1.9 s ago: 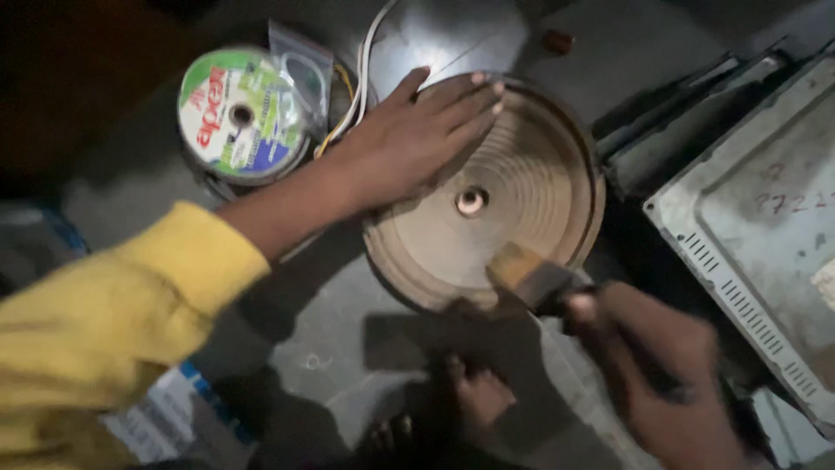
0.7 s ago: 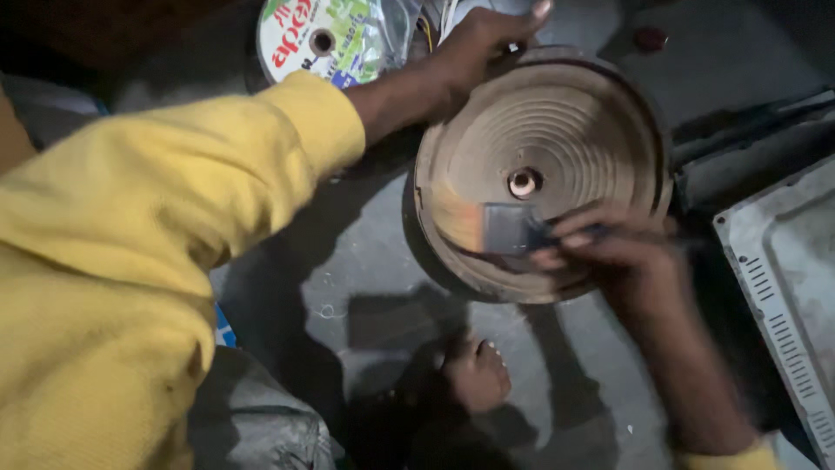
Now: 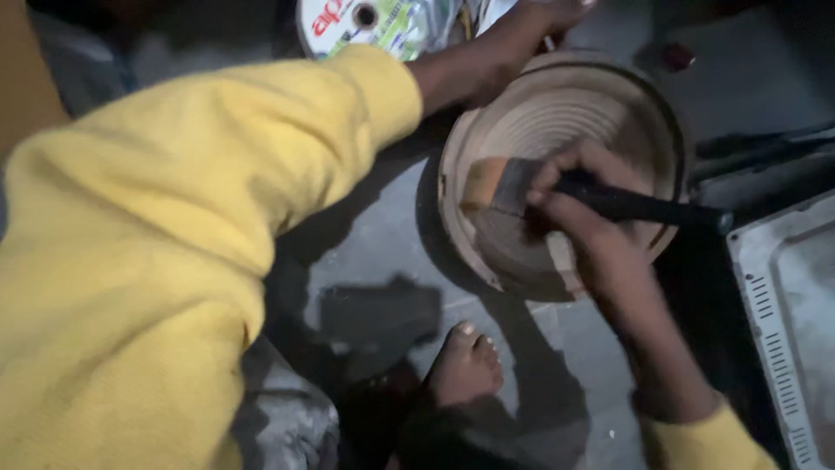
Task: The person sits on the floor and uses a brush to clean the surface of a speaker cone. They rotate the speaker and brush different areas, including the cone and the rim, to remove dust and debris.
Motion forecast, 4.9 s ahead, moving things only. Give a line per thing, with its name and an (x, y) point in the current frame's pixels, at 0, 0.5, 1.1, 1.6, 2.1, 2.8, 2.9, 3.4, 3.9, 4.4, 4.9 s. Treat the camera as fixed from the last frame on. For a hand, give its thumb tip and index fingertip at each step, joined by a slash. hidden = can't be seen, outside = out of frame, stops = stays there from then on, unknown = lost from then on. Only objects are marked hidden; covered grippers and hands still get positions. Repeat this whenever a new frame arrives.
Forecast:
paintbrush with black handle: (568, 195) (465, 243) (617, 260) (544, 255) (489, 174) (595, 176) (538, 162) (572, 141) (592, 159) (708, 166) (699, 141)
speaker with dusty brown cone and gold magnet: (561, 178) (562, 151) (528, 165) (539, 165) (548, 162) (554, 166) (556, 168) (555, 169) (546, 175) (551, 158) (545, 156)
left hand: outside/(587, 22) outside (412, 117)/(422, 140) (434, 115)/(445, 117) (430, 127)/(440, 128) (429, 137)/(440, 147) (434, 138)/(439, 155) (431, 143)/(434, 153) (446, 145)/(427, 166) (460, 153)/(427, 170) (481, 143)/(452, 124)
right hand: (543, 197)/(545, 190) (450, 259)/(447, 216) (514, 239)/(511, 196) (515, 284)/(515, 263) (424, 161)/(434, 152) (532, 112)/(529, 118) (504, 100)/(499, 116) (556, 104)/(546, 119) (575, 104)/(575, 104) (677, 117)/(696, 109) (659, 145)/(668, 124)

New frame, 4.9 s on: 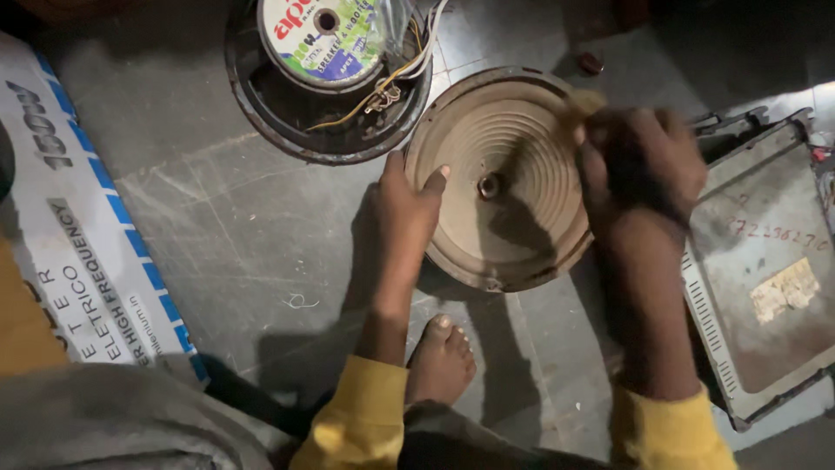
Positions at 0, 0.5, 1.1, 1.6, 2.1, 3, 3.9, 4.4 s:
paintbrush with black handle: (620, 163) (608, 209) (685, 244) (662, 218) (681, 205) (634, 150) (500, 174) (503, 162)
speaker with dusty brown cone and gold magnet: (501, 181) (505, 191) (519, 182) (494, 190) (501, 194) (499, 202) (504, 192) (501, 199)
left hand: (446, 173)/(418, 158) (448, 183)/(438, 161) (485, 187)/(448, 141) (551, 254)/(557, 212) (548, 235)/(557, 208) (547, 246)/(556, 211) (551, 241)/(554, 210) (555, 242)/(556, 213)
right hand: (592, 168)/(596, 152) (559, 218)/(560, 203) (654, 223)/(656, 219) (637, 210)/(654, 206) (651, 168)/(676, 148) (593, 148)/(610, 133) (498, 146)/(477, 150) (474, 153)/(469, 148)

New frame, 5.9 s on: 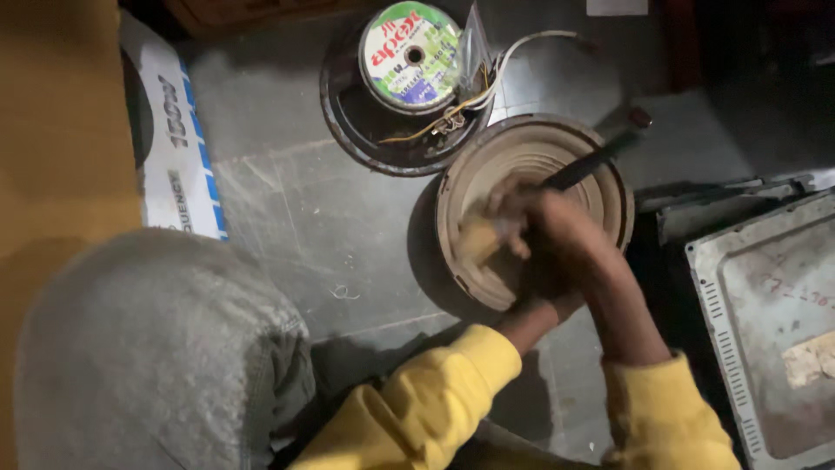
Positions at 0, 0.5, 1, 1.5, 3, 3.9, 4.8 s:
paintbrush with black handle: (541, 196) (550, 201) (550, 206) (572, 173) (586, 177) (555, 239) (698, 244)
speaker with dusty brown cone and gold magnet: (534, 215) (530, 225) (531, 231) (528, 221) (531, 222) (529, 231) (528, 231)
left hand: (589, 266)/(585, 242) (594, 273)/(588, 248) (594, 277)/(586, 252) (597, 274)/(586, 248) (590, 276)/(587, 263) (540, 128)/(534, 118) (549, 152)/(518, 137)
right hand: (511, 204)/(499, 202) (515, 208)/(505, 213) (517, 216)/(505, 224) (548, 168)/(537, 178) (531, 175)/(523, 163) (559, 226)/(532, 200) (643, 234)/(649, 222)

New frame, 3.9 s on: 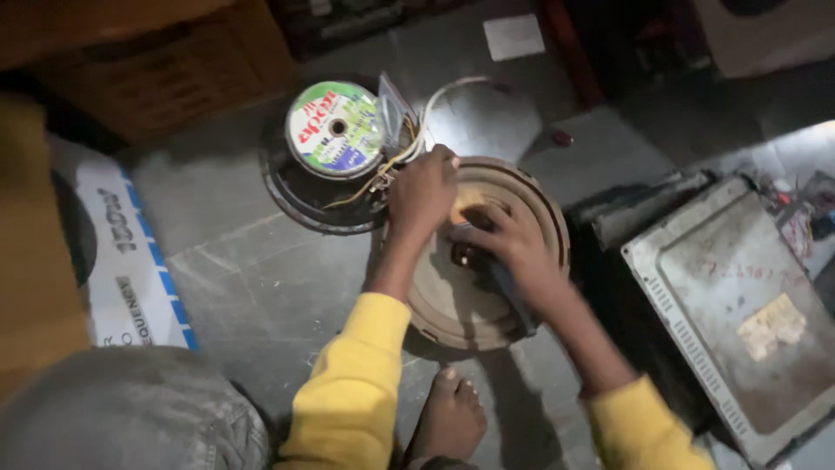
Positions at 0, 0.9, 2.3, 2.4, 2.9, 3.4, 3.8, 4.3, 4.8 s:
paintbrush with black handle: (493, 258) (616, 233) (545, 188) (489, 256) (499, 237) (507, 198) (495, 160) (487, 210) (587, 220)
speaker with dusty brown cone and gold magnet: (472, 255) (473, 254) (468, 209) (474, 211) (474, 223) (468, 215) (469, 213) (471, 214) (466, 222)
left hand: (456, 162)/(450, 154) (472, 180)/(443, 172) (388, 204)/(396, 210) (393, 206)/(400, 216) (384, 215)/(393, 226) (384, 215)/(390, 228) (381, 207)/(384, 220) (382, 207)/(388, 220) (400, 201)/(397, 212)
right hand: (494, 246)/(463, 228) (568, 235)/(572, 223) (520, 209)/(510, 185) (499, 239)/(482, 210) (477, 237)/(471, 225) (492, 208)/(477, 219) (475, 183)/(483, 182) (491, 215)/(497, 202) (567, 226)/(549, 216)

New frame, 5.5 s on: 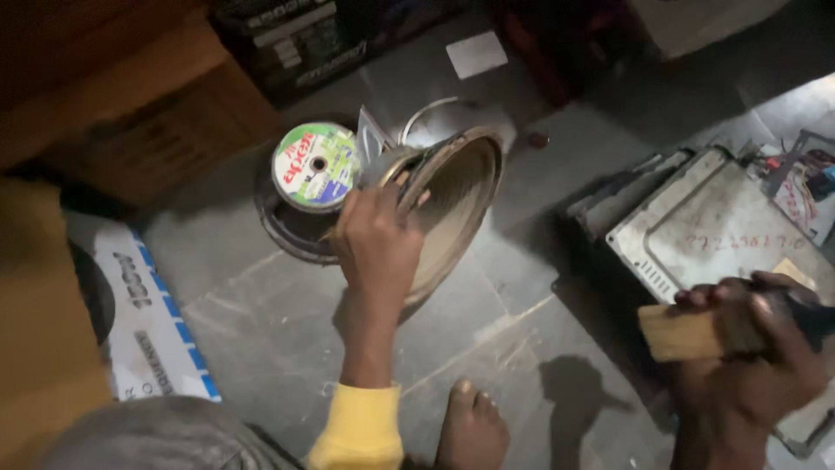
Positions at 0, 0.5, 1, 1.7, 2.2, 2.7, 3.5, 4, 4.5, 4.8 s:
paintbrush with black handle: (763, 326) (754, 286) (809, 326) (822, 356) (834, 385) (756, 382) hidden hidden (606, 466) (540, 419)
speaker with dusty brown cone and gold magnet: (437, 209) (518, 188) (498, 187) (509, 184) (500, 198) (474, 263) stops
left hand: (408, 204)/(399, 182) (491, 171)/(503, 157) (517, 130)/(495, 122) (527, 255)/(541, 246) (523, 279)/(541, 265) (458, 353)/(472, 348) (413, 257)/(403, 221) unknown
right hand: (752, 310)/(753, 291) (763, 276)/(763, 255) (827, 310)/(824, 283) outside/(830, 323) outside (789, 374)/(751, 344) outside/(422, 469) outside outside (563, 435)/(560, 415)

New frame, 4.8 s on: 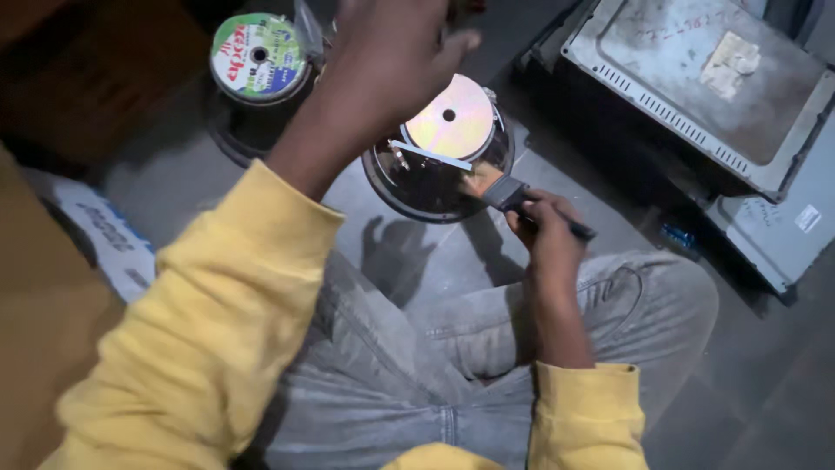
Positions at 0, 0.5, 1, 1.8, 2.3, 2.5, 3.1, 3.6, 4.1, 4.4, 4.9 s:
paintbrush with black handle: (522, 200) (519, 196) (496, 182) (572, 127) (539, 128) (498, 124) (480, 139) (477, 92) (427, 153) (362, 187) (374, 228)
left hand: (462, 55)/(452, 16) (449, 173)/(462, 146) (451, 173)/(479, 153) (444, 167)/(459, 139) (422, 145)/(432, 123) (413, 74)/(418, 56) (411, 103)/(416, 87) (388, 46)/(391, 35) outside outside (420, 55)/(403, 40)
right hand: (542, 201)/(536, 191) (511, 205)/(509, 191) (481, 182)/(490, 177) (592, 122)/(594, 127) (527, 120)/(529, 123) (509, 127)/(507, 121) (487, 130)/(482, 124) (467, 110)/(469, 97) (429, 163)/(429, 152) (351, 192)/(347, 154) (385, 254)/(378, 225)

